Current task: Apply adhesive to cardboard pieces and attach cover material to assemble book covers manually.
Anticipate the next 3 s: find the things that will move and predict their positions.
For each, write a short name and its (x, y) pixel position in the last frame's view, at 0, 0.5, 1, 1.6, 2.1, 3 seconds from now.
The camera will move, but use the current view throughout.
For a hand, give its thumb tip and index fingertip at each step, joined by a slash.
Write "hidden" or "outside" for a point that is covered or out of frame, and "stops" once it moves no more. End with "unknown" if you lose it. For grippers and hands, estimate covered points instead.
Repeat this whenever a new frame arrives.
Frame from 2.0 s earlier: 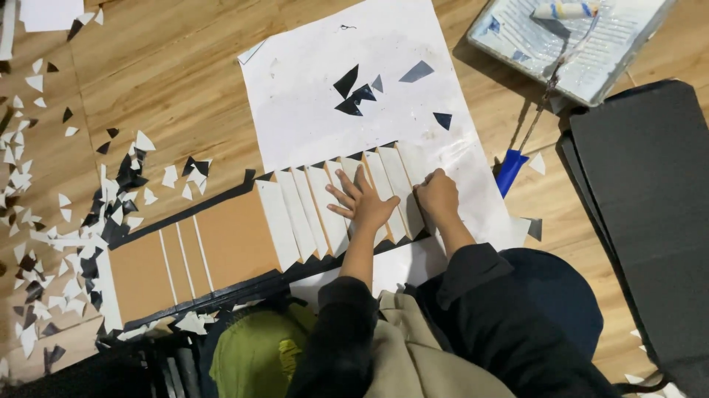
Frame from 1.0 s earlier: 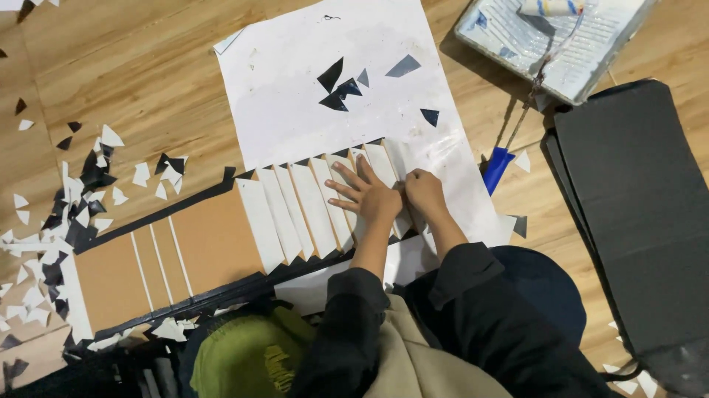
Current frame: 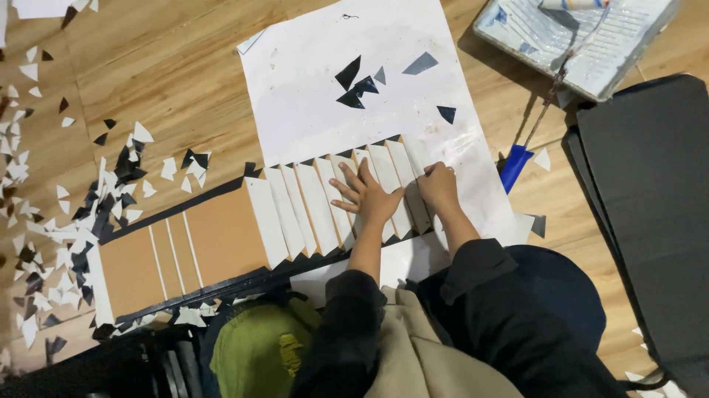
glue roller with blue handle: (544, 108) (544, 108) (544, 108) (544, 108) (544, 108) (572, 116)
left hand: (403, 189)/(363, 160) (408, 186)/(361, 162) (394, 191)/(374, 147) (395, 191)/(368, 151) (245, 253)/(207, 243) (239, 269)/(220, 251)
right hand: (427, 177)/(431, 172) (421, 179)/(421, 172) (431, 185)/(416, 181) (419, 180)/(416, 176) (552, 182)/(515, 144) (574, 128)/(588, 119)

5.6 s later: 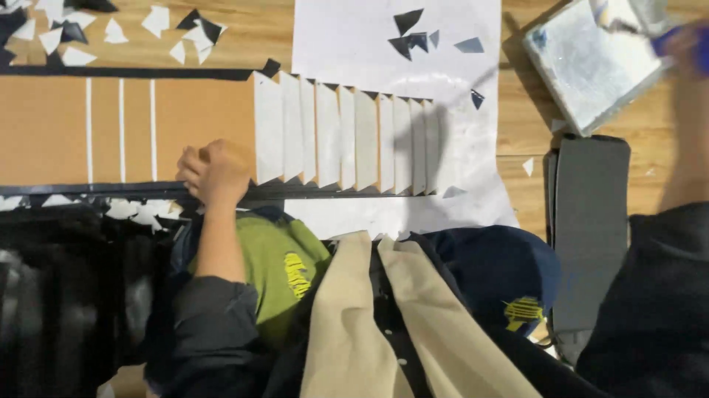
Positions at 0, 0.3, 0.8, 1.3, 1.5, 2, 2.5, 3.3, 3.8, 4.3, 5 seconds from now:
glue roller with blue handle: (648, 35) (586, 80) (593, 76) (577, 141) (510, 192) (510, 179) (463, 169) (419, 42) (367, 145) (406, 164) (537, 173)
left hand: (242, 175)/(221, 144) (233, 181)/(218, 146) (232, 182)/(216, 149) (256, 165)/(216, 150) (236, 180)/(224, 147) (236, 179)/(218, 143) (245, 177)/(221, 145) (238, 184)/(223, 141) (229, 185)/(223, 141) stops
right hand: (665, 52)/(661, 48) (571, 115)/(574, 98) (575, 112)/(578, 93) (595, 212)/(594, 189) (538, 224)/(546, 206) (551, 206)/(551, 208) (477, 188)/(496, 168) outside (412, 99)/(423, 117) (454, 119)/(467, 129) (622, 142)/(614, 165)

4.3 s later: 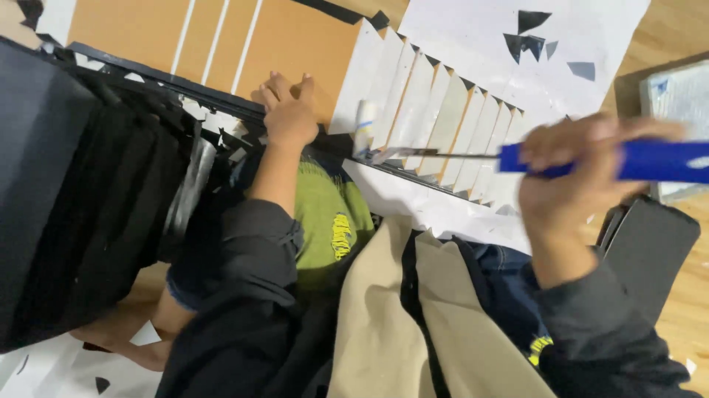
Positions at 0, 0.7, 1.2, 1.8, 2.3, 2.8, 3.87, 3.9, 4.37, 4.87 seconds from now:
glue roller with blue handle: (510, 157) (625, 216) (651, 235) (668, 235) (667, 183) (666, 169) (613, 99) (617, 109) (655, 139) (640, 184)
right hand: (611, 123)/(624, 138) outside outside outside outside outside outside outside outside outside

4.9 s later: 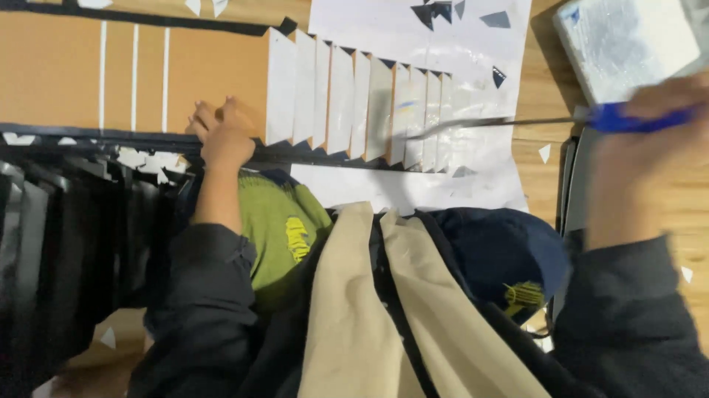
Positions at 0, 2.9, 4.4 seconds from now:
glue roller with blue handle: (571, 119) hidden (582, 155)
left hand: (236, 149)/(229, 100) (249, 134)/(240, 104) (237, 144)/(229, 102)

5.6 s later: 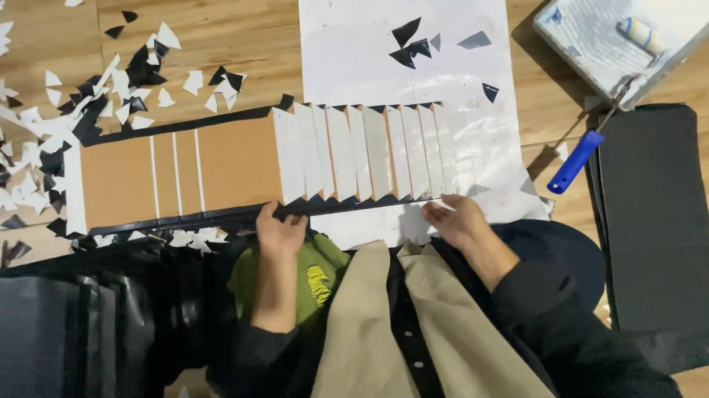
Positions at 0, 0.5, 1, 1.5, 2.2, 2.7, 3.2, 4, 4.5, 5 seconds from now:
fanned stack of cardboard book covers: (288, 163) (289, 161) (291, 159) (292, 155) (295, 151) (299, 148) (323, 158) (344, 149) (341, 145) (322, 149)
black book cover with cardboard lining: (183, 174) (181, 171) (181, 172) (181, 171) (179, 171) (176, 165) (182, 162) (207, 160) (214, 161) (226, 159)
left hand: (274, 200)/(279, 216) (282, 201)/(298, 218) (283, 203)/(295, 217) (283, 204)/(293, 218) (273, 194)/(300, 205) (259, 172)/(275, 187) (266, 167)/(255, 202) (295, 175)/(296, 180) (305, 176)/(314, 183) (328, 180)/(351, 203)
right hand: (444, 197)/(442, 199) (414, 202)/(415, 204) (410, 205)/(412, 199) (408, 196)/(414, 198) (397, 176)/(403, 180) (406, 174)/(415, 177) (407, 175)/(421, 171) (424, 182)/(455, 172) (434, 179)/(464, 176) (450, 178)/(477, 176)

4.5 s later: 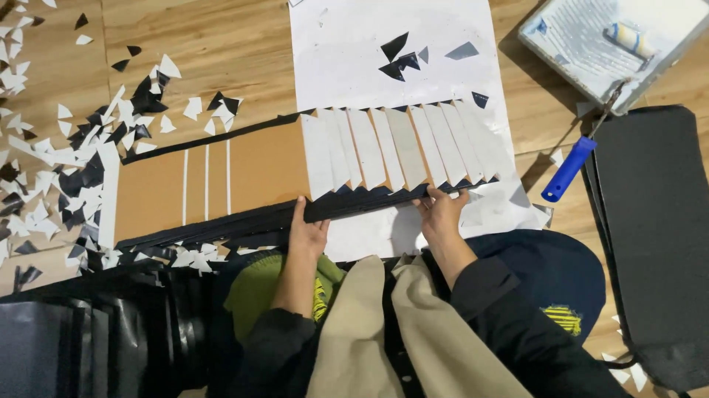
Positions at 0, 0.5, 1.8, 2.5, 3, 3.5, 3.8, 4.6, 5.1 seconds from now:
fanned stack of cardboard book covers: (321, 164) (318, 162) (303, 168) stops
black book cover with cardboard lining: (213, 182) (225, 180) (224, 187) (198, 152) (203, 199) (287, 148) (288, 162) (249, 97) (226, 58)
left hand: (301, 193)/(311, 199) (323, 196)/(348, 218) (206, 218)/(196, 237) (197, 214)/(200, 211) (255, 215)/(254, 201) (281, 174)/(264, 167) (277, 195)/(272, 200) (196, 14)/(194, 28) (241, 110)/(237, 119)
right hand: (428, 191)/(459, 187) (446, 189)/(474, 186) (305, 221)/(294, 202) (303, 219)/(302, 184) (331, 194)/(312, 181) (307, 197)/(323, 189) (284, 206)/(299, 198) (342, 217)/(342, 226) (338, 215)/(338, 223)

